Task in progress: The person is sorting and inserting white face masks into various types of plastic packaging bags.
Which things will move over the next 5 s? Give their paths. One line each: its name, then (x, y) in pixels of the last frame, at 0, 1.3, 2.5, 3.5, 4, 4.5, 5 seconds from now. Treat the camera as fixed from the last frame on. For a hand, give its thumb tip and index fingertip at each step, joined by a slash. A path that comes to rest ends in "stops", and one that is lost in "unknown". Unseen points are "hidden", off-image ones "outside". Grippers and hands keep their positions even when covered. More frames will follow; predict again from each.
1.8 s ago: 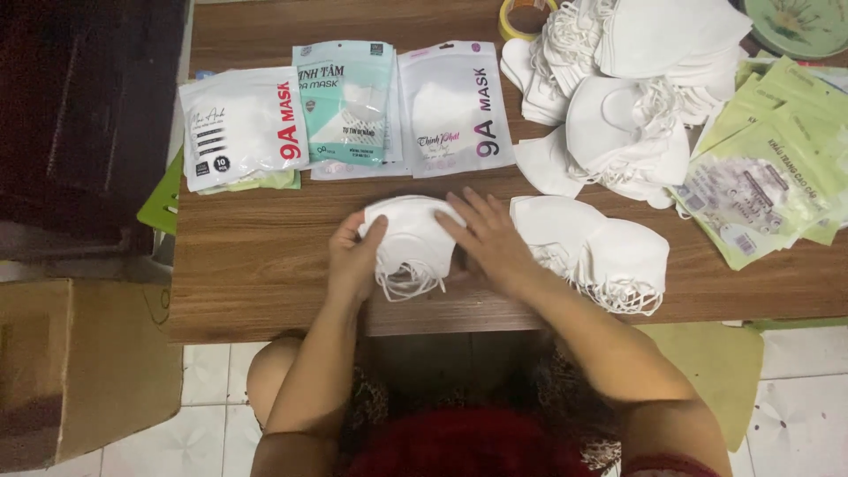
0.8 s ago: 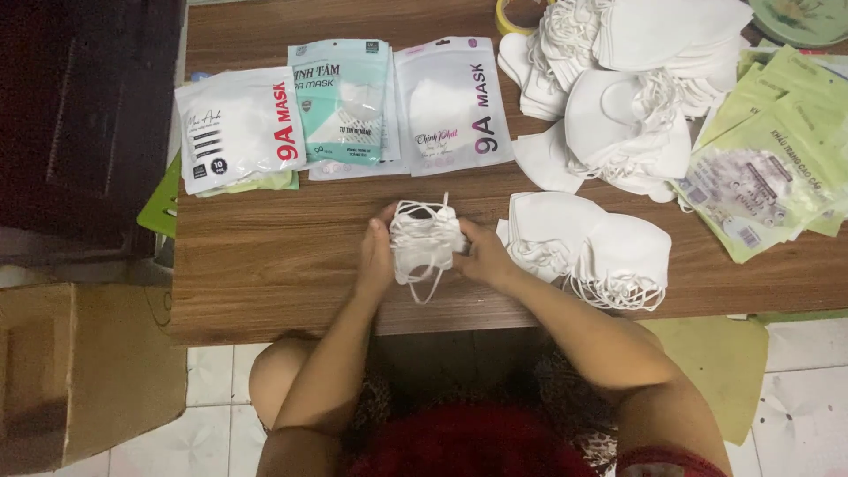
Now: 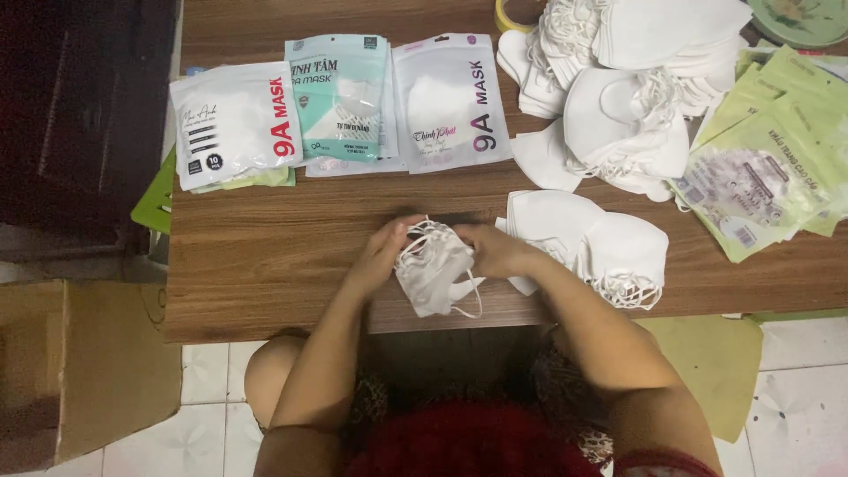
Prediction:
stack of white face masks: (433, 268) (421, 257) (415, 264) (417, 265) stops
left hand: (403, 227)/(426, 222) (385, 207)/(399, 203) (392, 202)/(421, 220) stops
right hand: (455, 282)/(444, 244) (427, 263)/(422, 233) (443, 251)/(434, 240) (430, 265)/(432, 219) (430, 262)/(428, 239) (442, 244)/(434, 229) (434, 250)/(433, 230)

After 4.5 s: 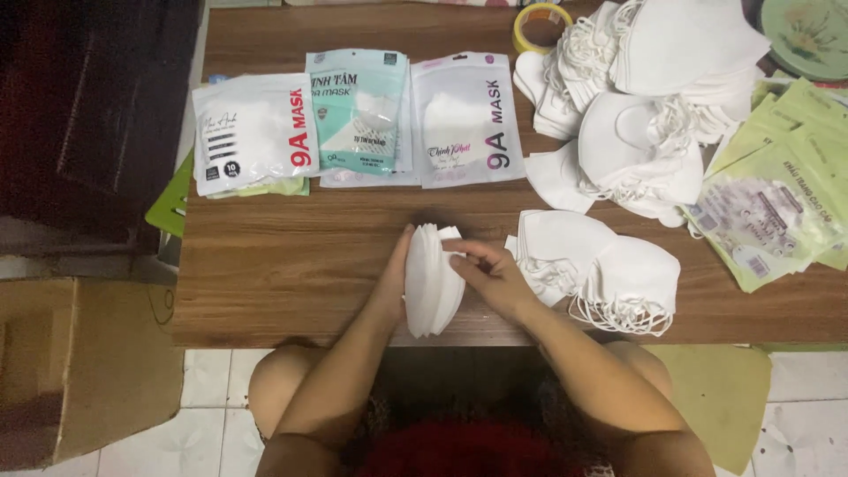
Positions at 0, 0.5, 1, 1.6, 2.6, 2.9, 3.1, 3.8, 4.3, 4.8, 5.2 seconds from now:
right hand: (455, 261)/(447, 246) (447, 267)/(447, 247) (452, 266)/(449, 235) (442, 280)/(444, 254) (448, 295)/(448, 253) (448, 282)/(445, 249) (446, 276)/(444, 246) (444, 288)/(444, 246) (452, 267)/(444, 242) (445, 287)/(445, 245) (450, 267)/(450, 227)

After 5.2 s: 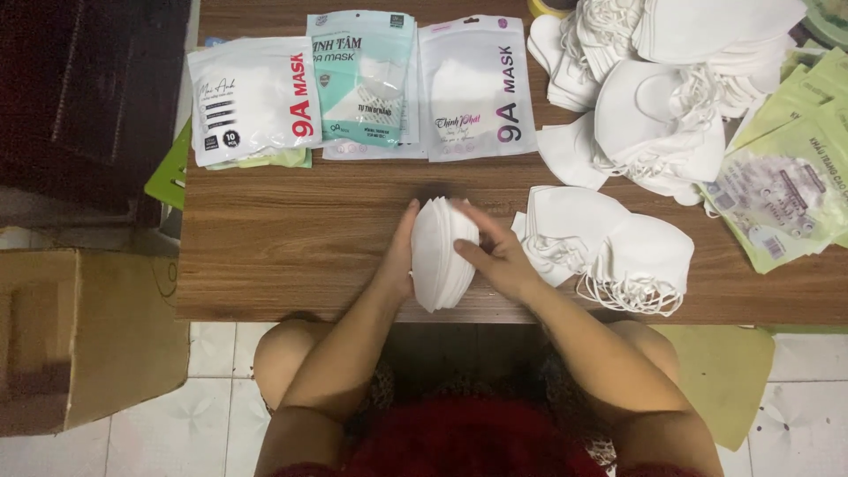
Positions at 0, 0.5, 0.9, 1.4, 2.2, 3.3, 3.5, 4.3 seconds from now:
stack of white face masks: (443, 253) (443, 252) (442, 252) (444, 252) (446, 253) (456, 232) (459, 232) (305, 185)
light green plastic mask bag: (782, 191) (782, 191) (782, 191) (782, 191) (782, 191) (782, 191) (782, 191) (823, 174)
left hand: (411, 199)/(442, 213) (412, 199)/(443, 211) (412, 198)/(442, 213) (414, 196)/(445, 211) (420, 196)/(449, 216) (445, 244)/(442, 234) (449, 250)/(441, 224) (326, 199)/(334, 190)
right hand: (459, 242)/(459, 200) (456, 255)/(455, 213) (460, 239)/(458, 197) (456, 248)/(455, 208) (448, 247)/(452, 200) (480, 251)/(478, 223) (482, 245)/(481, 225) (739, 212)/(767, 182)

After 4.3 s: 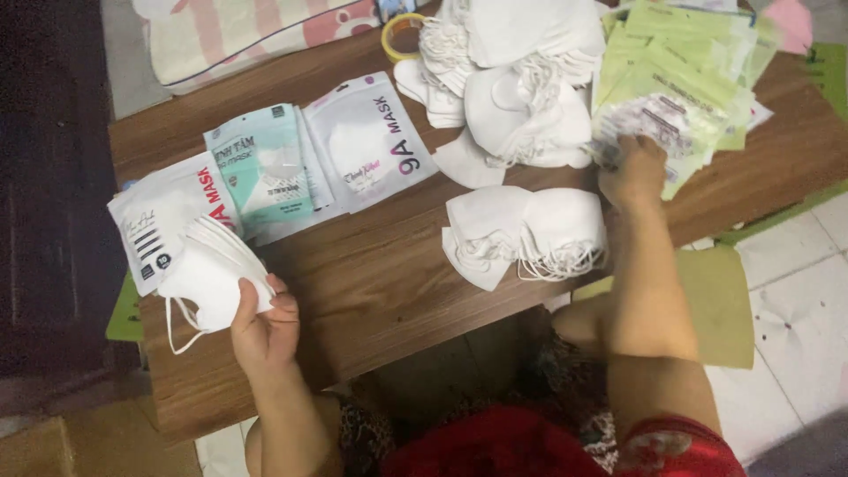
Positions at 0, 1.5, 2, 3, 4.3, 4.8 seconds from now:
stack of white face masks: (215, 274) (172, 283) (268, 269) (428, 214) (378, 293) (343, 299)
light green plastic mask bag: (659, 119) (350, 293) (321, 325) (316, 305) (317, 318) (361, 290)
left hand: (238, 280)/(244, 270) (211, 285)/(215, 274) (293, 277)/(293, 280) (358, 276)/(333, 251) (344, 286)/(343, 284) (417, 303)/(407, 286)
right hand: (609, 172)/(619, 141) (332, 289)/(334, 261) (376, 223)/(358, 233) (436, 215)/(445, 191) (375, 296)/(371, 283) (387, 307)/(381, 291)

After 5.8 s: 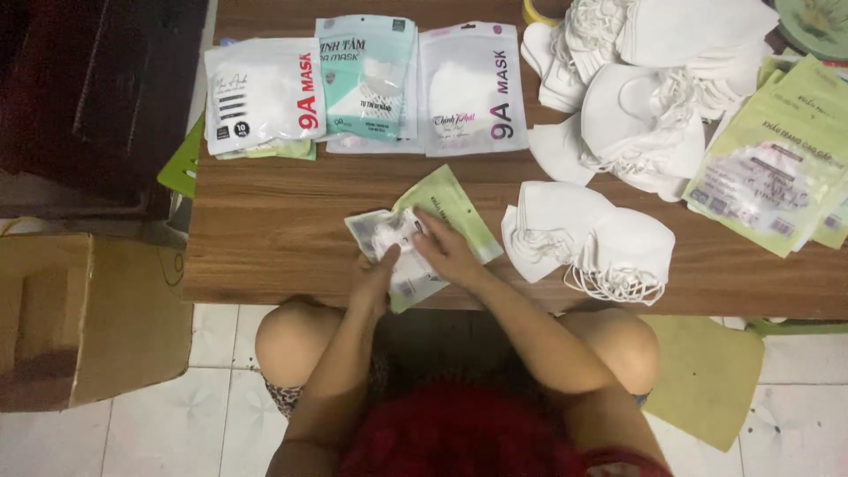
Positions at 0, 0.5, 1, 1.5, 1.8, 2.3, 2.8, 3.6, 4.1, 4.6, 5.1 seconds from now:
stack of white face masks: (401, 249) (401, 231) (470, 75) (460, 99) stops
light green plastic mask bag: (421, 238) (404, 223) (471, 72) (461, 92) stops
small fanned pile of white masks: (551, 229) (551, 229) (548, 233) (545, 231) (525, 233) (486, 238) (486, 245) stops
white folded face mask: hidden hidden hidden hidden hidden hidden hidden hidden (494, 230) (430, 222) (424, 223)
left hand: (396, 244)/(386, 245) (386, 239)/(376, 235) (476, 91)/(477, 84) (457, 165)/(474, 115) (424, 222)/(426, 190) (423, 226)/(429, 202) (428, 234)/(434, 214) (431, 236)/(439, 221) (434, 231)/(437, 211) (399, 208)/(411, 205) (393, 201)/(406, 199)
right hand: (414, 240)/(415, 211) (451, 251)/(449, 226) (552, 202)/(559, 181) (566, 208)/(561, 183) (524, 230)/(534, 185) (485, 223)/(498, 181) (488, 230)/(492, 198) (496, 220)/(497, 200) (494, 223)/(497, 210) (495, 211)/(495, 205) (492, 225)/(499, 198)

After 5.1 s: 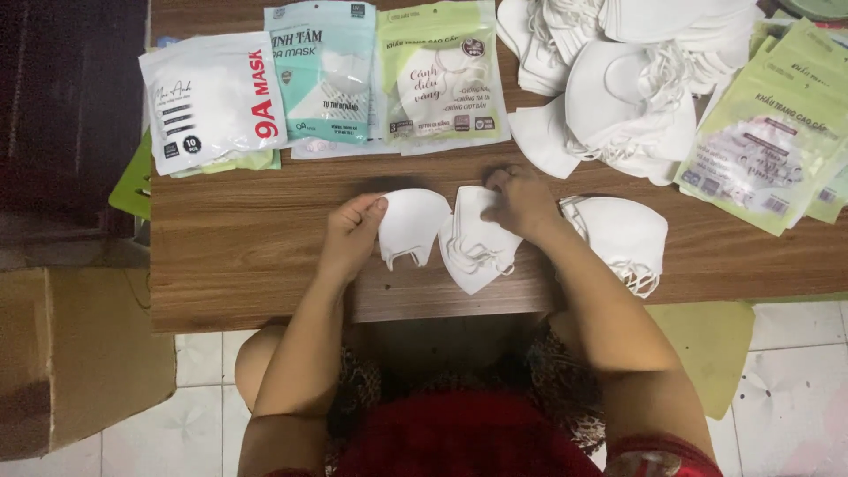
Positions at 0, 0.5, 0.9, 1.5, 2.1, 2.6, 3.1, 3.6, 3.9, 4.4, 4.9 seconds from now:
white folded face mask: (412, 221) (415, 226) (415, 230) (416, 230) (416, 232) (417, 256) (422, 249) (393, 227) (413, 241) (417, 232) (425, 262)
white folded face mask: hidden hidden hidden (482, 229) (468, 260) (448, 260) (432, 245) (396, 225) (416, 240) (420, 231) (428, 260)
white folded face mask: hidden hidden hidden hidden hidden hidden hidden hidden (484, 231) (501, 228) (455, 263)
left hand: (377, 201)/(390, 197) (381, 207)/(396, 204) (383, 210)/(397, 206) (387, 212)/(400, 207) (400, 219)/(411, 215) (412, 232)/(425, 229) (409, 233)/(416, 223) (368, 207)/(375, 198) (393, 217)/(403, 209) (395, 216)/(406, 208) (421, 238)/(430, 229)
right hand: (484, 216)/(489, 186) (484, 213)/(489, 186) (487, 218)/(490, 190) (488, 217)/(485, 195) (468, 251)/(472, 231) (446, 254)/(456, 241) (448, 247)/(455, 229) (484, 223)/(490, 194) (489, 218)/(491, 193) (502, 212)/(506, 200) (452, 247)/(455, 236)

